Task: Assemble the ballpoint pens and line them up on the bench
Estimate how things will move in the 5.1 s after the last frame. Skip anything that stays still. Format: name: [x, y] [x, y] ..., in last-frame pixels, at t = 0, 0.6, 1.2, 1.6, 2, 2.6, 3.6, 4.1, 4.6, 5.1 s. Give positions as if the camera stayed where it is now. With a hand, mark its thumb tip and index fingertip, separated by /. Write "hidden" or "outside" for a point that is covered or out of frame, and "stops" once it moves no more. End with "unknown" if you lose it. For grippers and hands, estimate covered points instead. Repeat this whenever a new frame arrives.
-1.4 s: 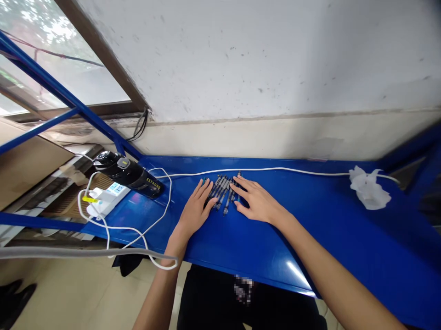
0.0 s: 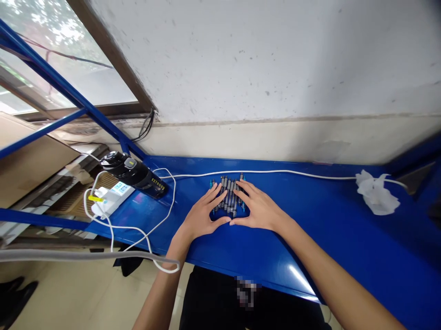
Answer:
blue ballpoint pen: [212, 194] hidden hidden hidden [215, 199] [218, 196] [219, 190] stops
left hand: [230, 220]/[229, 192] [224, 213]/[224, 190] [225, 215]/[224, 190] [225, 216]/[225, 191] [223, 215]/[223, 193] [225, 219]/[225, 194] [237, 220]/[242, 194] [236, 219]/[244, 201] [236, 218]/[243, 204] [228, 208]/[236, 199]
right hand: [232, 225]/[231, 189] [235, 219]/[232, 188] [237, 218]/[236, 185] [236, 220]/[235, 187] [240, 218]/[238, 188] [239, 225]/[233, 193] [241, 215]/[234, 190] [240, 213]/[234, 192] [242, 210]/[237, 193] [257, 307]/[247, 304]

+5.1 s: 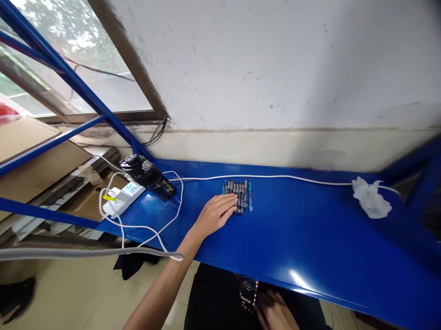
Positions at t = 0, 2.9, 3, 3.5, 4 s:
blue ballpoint pen: [224, 191] [265, 208] [275, 204] [264, 178] [264, 181]
left hand: [234, 209]/[242, 201] [270, 211]/[264, 205] [280, 205]/[275, 200] [268, 176]/[271, 175] [262, 174]/[270, 172]

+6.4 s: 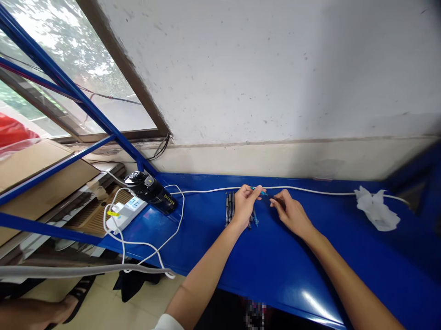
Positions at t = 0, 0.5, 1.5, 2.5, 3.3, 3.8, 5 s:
blue ballpoint pen: [258, 191] [248, 185] [251, 187] [252, 186] [261, 193] stops
left hand: [262, 185]/[257, 193] [246, 179]/[248, 182] [255, 182]/[254, 184] [258, 184]/[257, 183] [273, 196]/[271, 194] [274, 199]/[270, 191] [270, 195]/[266, 189]

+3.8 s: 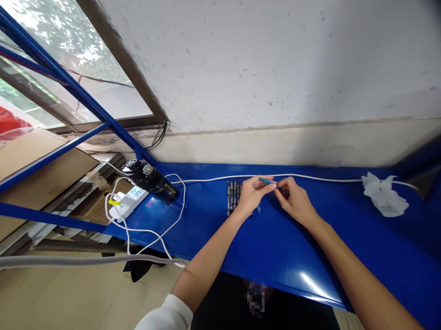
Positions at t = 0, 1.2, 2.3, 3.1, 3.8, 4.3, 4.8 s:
blue ballpoint pen: [265, 181] [263, 179] [264, 180] [294, 176] [319, 189] [321, 189] [309, 174]
left hand: [278, 186]/[274, 179] [274, 182]/[269, 176] [274, 181]/[270, 176] [274, 179]/[271, 176] [249, 166]/[252, 169] [235, 191]/[234, 186] [227, 194]/[226, 190]
right hand: [274, 189]/[279, 189] [275, 187]/[274, 187] [274, 188]/[272, 188] [301, 170]/[300, 176] [340, 173]/[335, 189] [345, 173]/[337, 188] [321, 170]/[306, 172]

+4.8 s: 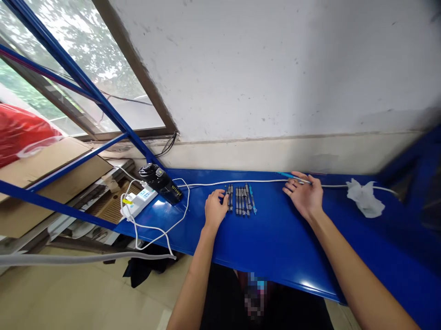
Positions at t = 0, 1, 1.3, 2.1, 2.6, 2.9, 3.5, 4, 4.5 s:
blue ballpoint pen: [296, 178] [274, 201] [269, 201] stops
grey ballpoint pen: [229, 197] [235, 196] [260, 186] [254, 182] [261, 180] [264, 178] [259, 177] [247, 182] [254, 180]
left hand: [226, 196]/[226, 193] [232, 191]/[232, 188] [261, 186]/[258, 185] [266, 183]/[263, 186] [273, 185]/[272, 185] [272, 185]/[271, 181] [264, 183]/[261, 186] [261, 181]/[255, 199] [266, 187]/[264, 184]
right hand: [306, 175]/[294, 177] [268, 199]/[270, 201] [278, 186]/[270, 190] [269, 195]/[266, 193] [277, 193]/[277, 192] [276, 192]/[274, 187] [269, 192]/[265, 189] [267, 196]/[262, 191] [270, 195]/[266, 191]

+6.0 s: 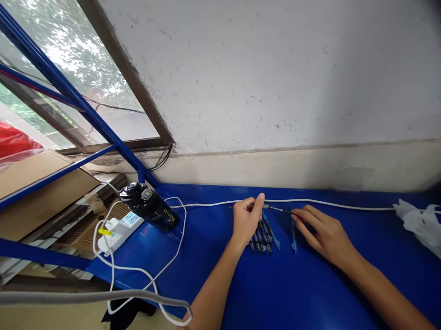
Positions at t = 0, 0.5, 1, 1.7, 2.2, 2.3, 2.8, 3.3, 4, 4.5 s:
grey ballpoint pen: [259, 206] [270, 210] [270, 203] [279, 209] [280, 212] [279, 212] [280, 213] [277, 212] stops
left hand: [264, 195]/[259, 217] [283, 208]/[279, 211] [278, 204]/[274, 202] [290, 215]/[285, 210] stops

